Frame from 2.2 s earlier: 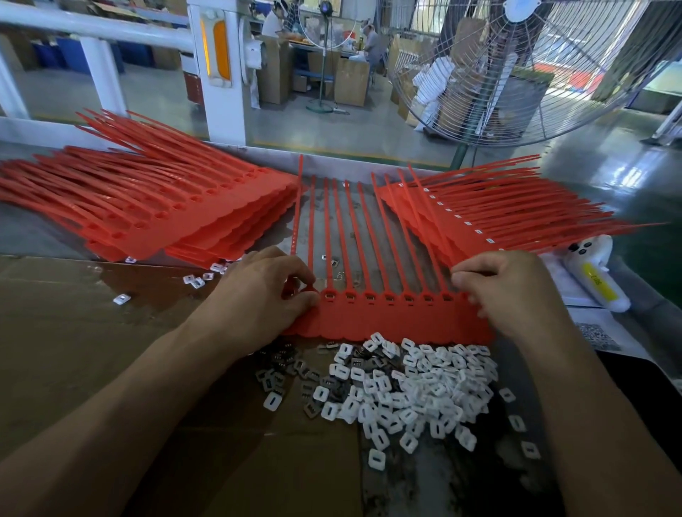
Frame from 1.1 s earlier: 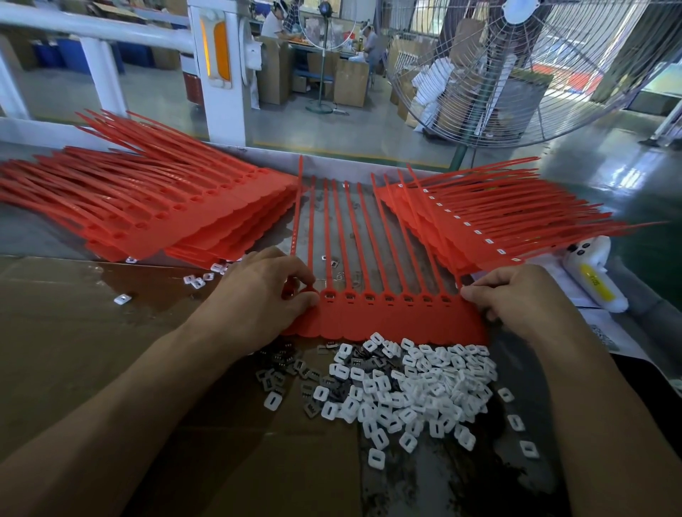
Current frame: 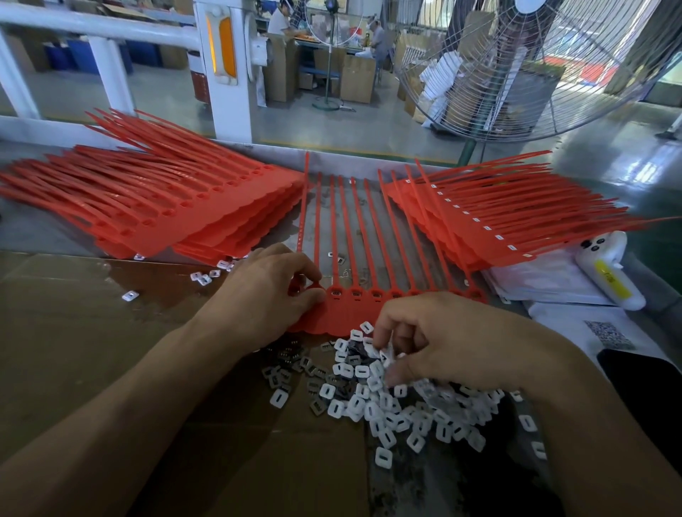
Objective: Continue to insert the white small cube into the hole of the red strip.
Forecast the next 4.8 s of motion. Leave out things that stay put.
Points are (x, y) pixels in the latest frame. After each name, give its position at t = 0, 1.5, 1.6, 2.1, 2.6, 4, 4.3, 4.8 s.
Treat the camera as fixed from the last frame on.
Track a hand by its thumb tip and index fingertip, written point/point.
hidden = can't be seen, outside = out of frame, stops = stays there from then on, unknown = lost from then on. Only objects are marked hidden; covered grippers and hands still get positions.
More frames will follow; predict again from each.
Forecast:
small white plastic insert: hidden (352, 284) (345, 279) (297, 288) stops
small white plastic insert: hidden (359, 282) (365, 279) (361, 284) (360, 286) (323, 282) (318, 289) (316, 291)
left hand: (325, 288)/(322, 272) (352, 294)/(350, 283) (345, 286)/(341, 278) (298, 288)/(294, 281) (295, 277)/(292, 276) (303, 278)/(289, 287) stops
right hand: (378, 382)/(375, 348) (362, 278)/(351, 293) (369, 274)/(357, 286) (366, 280)/(363, 280) (363, 279)/(360, 283) (320, 285)/(315, 273) (312, 289)/(307, 277) (331, 290)/(311, 282)

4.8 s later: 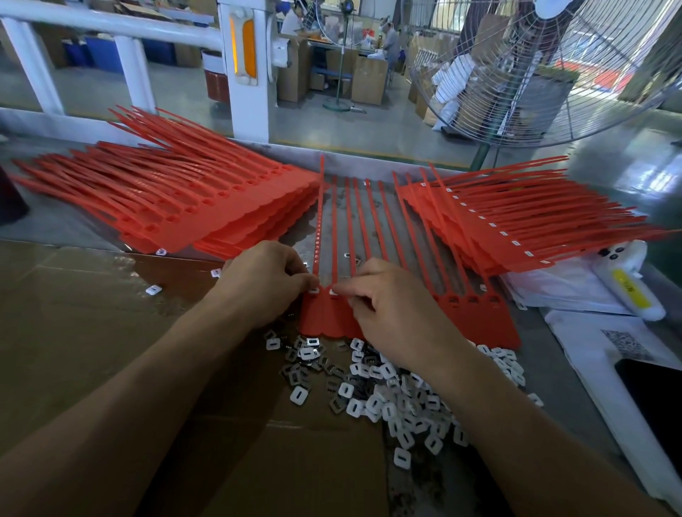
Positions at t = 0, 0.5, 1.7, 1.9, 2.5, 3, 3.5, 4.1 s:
right hand: (350, 291)/(329, 282) (351, 294)/(327, 286) (357, 277)/(357, 287) (359, 279)/(362, 285) (357, 286)/(347, 276) (354, 287)/(351, 290) (355, 283)/(348, 279) (355, 283)/(350, 288)

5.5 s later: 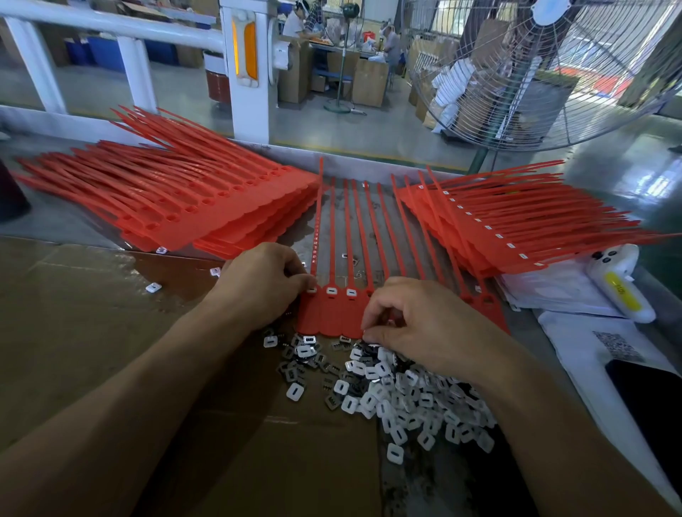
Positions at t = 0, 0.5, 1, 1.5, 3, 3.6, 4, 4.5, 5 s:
small white plastic insert: hidden hidden hidden hidden hidden (386, 279) (395, 275) (401, 284) (399, 282)
right hand: (360, 335)/(365, 331) (383, 288)/(376, 282) (373, 290)/(362, 278) (382, 287)/(371, 269) (369, 330)/(384, 327) (385, 281)/(381, 276) (399, 271)/(390, 276) (403, 279)/(401, 277) (399, 285)/(392, 270)

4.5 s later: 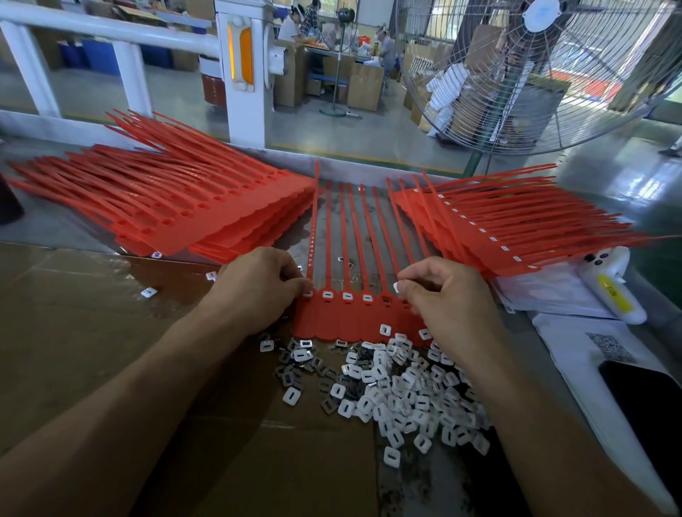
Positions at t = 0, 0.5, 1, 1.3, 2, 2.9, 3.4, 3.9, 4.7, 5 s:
small white plastic insert: (396, 287) (394, 285) (388, 295) stops
left hand: (313, 282)/(301, 288) (312, 281)/(300, 287) (313, 281)/(300, 288) (313, 281)/(301, 289) (313, 282)/(301, 288) (312, 281)/(300, 287) (313, 282)/(302, 287) (314, 281)/(302, 286) (303, 250)/(298, 261) (350, 279)/(346, 284)
right hand: (398, 282)/(396, 280) (394, 288)/(387, 274) (388, 294)/(383, 284) (386, 296)/(380, 286) (401, 297)/(374, 292) (370, 338)/(387, 331) (370, 332)/(382, 329) (372, 321)/(378, 328) (391, 284)/(385, 276) (378, 286)/(372, 272)

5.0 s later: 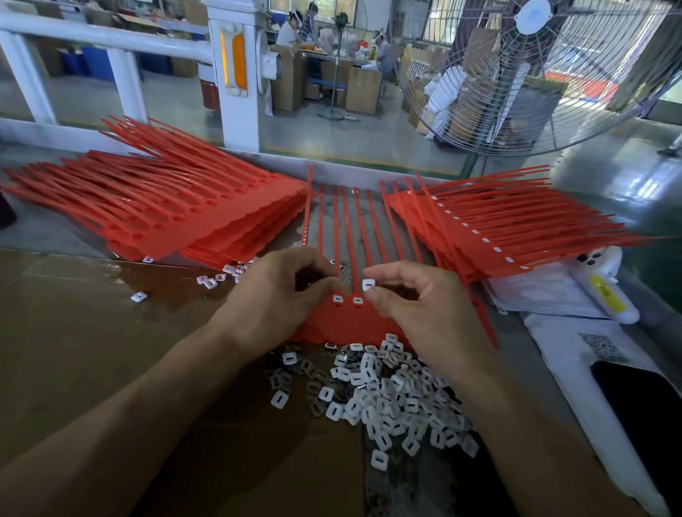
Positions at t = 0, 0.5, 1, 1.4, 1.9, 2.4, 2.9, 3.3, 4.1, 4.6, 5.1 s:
small white plastic insert: (369, 285) (353, 282) (387, 275) (404, 292) (397, 301) stops
left hand: (339, 282)/(336, 286) (353, 276)/(352, 292) (340, 280)/(341, 289) (334, 297)/(340, 288) (338, 300)/(340, 290) (338, 300)/(340, 289) (337, 300)/(339, 288) (338, 301)/(340, 289) (375, 362)/(377, 345) (374, 346)/(375, 343) (350, 284)/(351, 273)
right hand: (368, 289)/(361, 274) (354, 289)/(350, 264) (384, 277)/(382, 267) (404, 291)/(400, 282) (395, 299)/(389, 293) (400, 296)/(395, 285) (400, 299)/(392, 309) (396, 299)/(393, 307) (415, 287)/(393, 288) (388, 292)/(360, 287) (362, 285)/(356, 267)

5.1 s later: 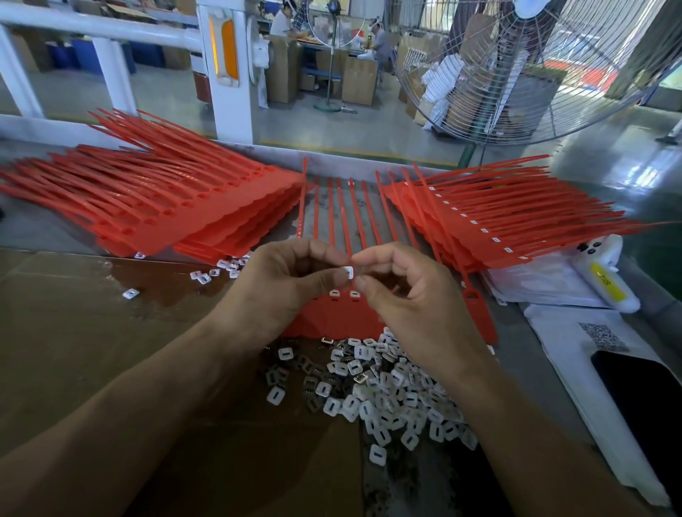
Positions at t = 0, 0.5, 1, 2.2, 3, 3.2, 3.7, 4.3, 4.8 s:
small white plastic insert: (348, 273) (351, 275) (352, 276) (431, 269) (414, 293) stops
left hand: (346, 278)/(346, 267) (343, 282)/(344, 269) (343, 273)/(346, 281) (338, 298)/(349, 288) stops
right hand: (358, 279)/(352, 261) (352, 285)/(346, 270) (354, 284)/(345, 269) (435, 265)/(429, 259) (417, 289)/(409, 282) (417, 290)/(409, 282) (429, 285)/(411, 281) (430, 299)/(420, 307) (429, 297)/(413, 301)

